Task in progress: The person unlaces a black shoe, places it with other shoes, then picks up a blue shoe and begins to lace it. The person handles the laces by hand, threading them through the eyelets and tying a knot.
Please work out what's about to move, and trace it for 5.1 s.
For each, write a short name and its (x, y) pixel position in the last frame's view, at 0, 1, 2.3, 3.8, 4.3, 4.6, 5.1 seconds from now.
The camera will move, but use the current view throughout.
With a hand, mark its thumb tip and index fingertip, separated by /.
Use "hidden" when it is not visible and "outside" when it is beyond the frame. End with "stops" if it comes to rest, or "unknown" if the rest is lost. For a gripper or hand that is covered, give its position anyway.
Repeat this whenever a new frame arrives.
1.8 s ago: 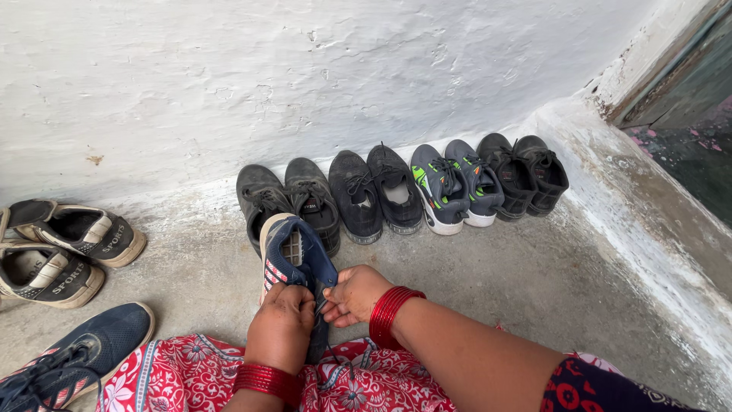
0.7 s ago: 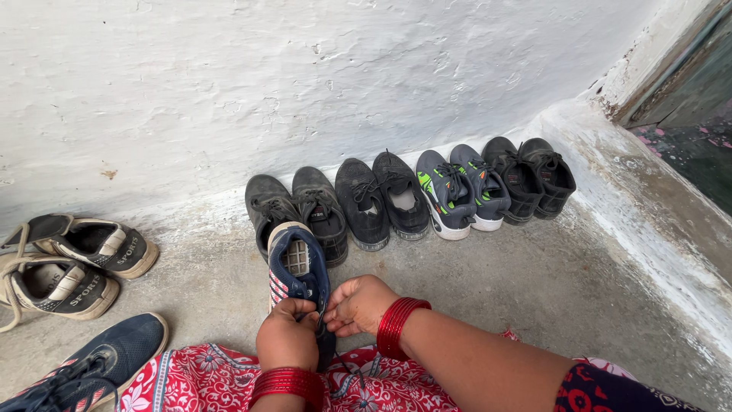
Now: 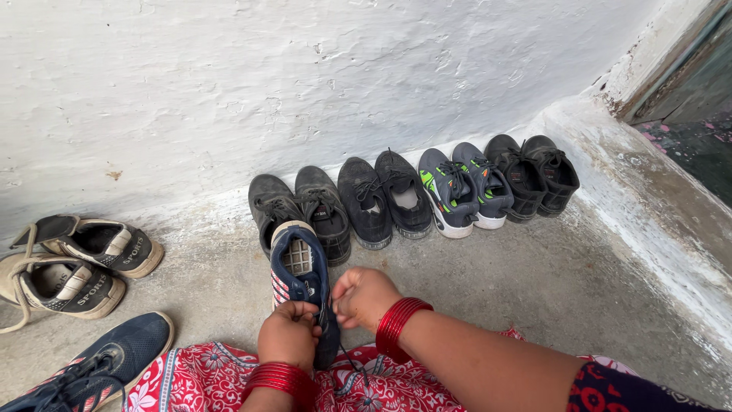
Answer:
left hand: (310, 312)/(316, 310) (318, 298)/(322, 295) (302, 286)/(309, 284) (323, 300)/(330, 296) (316, 288)/(321, 287) (313, 294)/(318, 288) (320, 292)/(324, 291)
right hand: (338, 307)/(335, 298) (325, 288)/(328, 297) (332, 282)/(327, 278) (332, 302)/(338, 305) (328, 294)/(327, 278) (326, 295)/(322, 283) (325, 282)/(331, 282)

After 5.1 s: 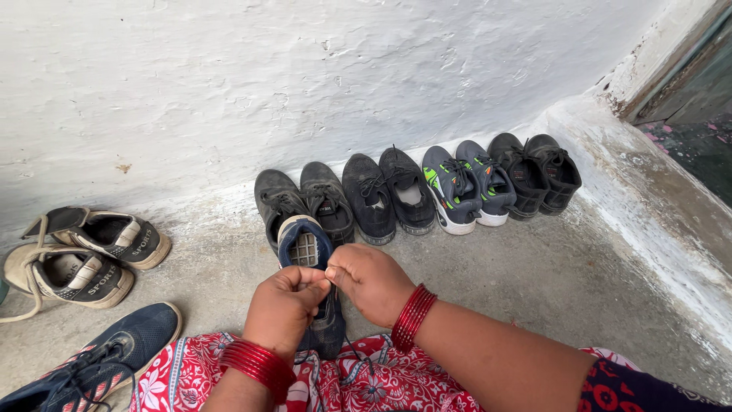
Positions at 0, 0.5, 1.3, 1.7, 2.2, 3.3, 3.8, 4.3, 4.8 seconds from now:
left hand: (326, 284)/(329, 283) (313, 292)/(314, 299) (323, 302)/(322, 302) (325, 304)/(325, 303) (324, 302)/(323, 304) (322, 307)/(323, 301) (322, 304)/(311, 282) (321, 301)/(306, 283) (322, 299)/(304, 285)
right hand: (331, 273)/(337, 274) (327, 275)/(341, 288) (349, 290)/(342, 292) (348, 289)/(342, 292) (345, 302)/(343, 296) (333, 317)/(338, 302) (335, 309)/(336, 299) stops

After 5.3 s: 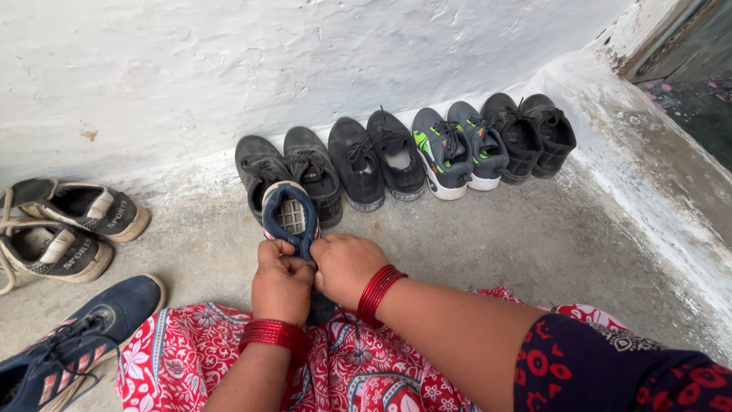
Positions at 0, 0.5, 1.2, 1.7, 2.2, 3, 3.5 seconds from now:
left hand: (308, 266)/(288, 252) (304, 265)/(291, 252) (306, 264)/(287, 251) (296, 264)/(290, 247) (266, 262)/(275, 242) (262, 270)/(273, 239) (280, 275)/(279, 231)
right hand: (321, 271)/(323, 260) (324, 269)/(321, 265) (319, 271)/(323, 260) (375, 218)/(381, 218) (371, 228)/(374, 220) (369, 250)/(364, 242) (338, 300)/(338, 289)

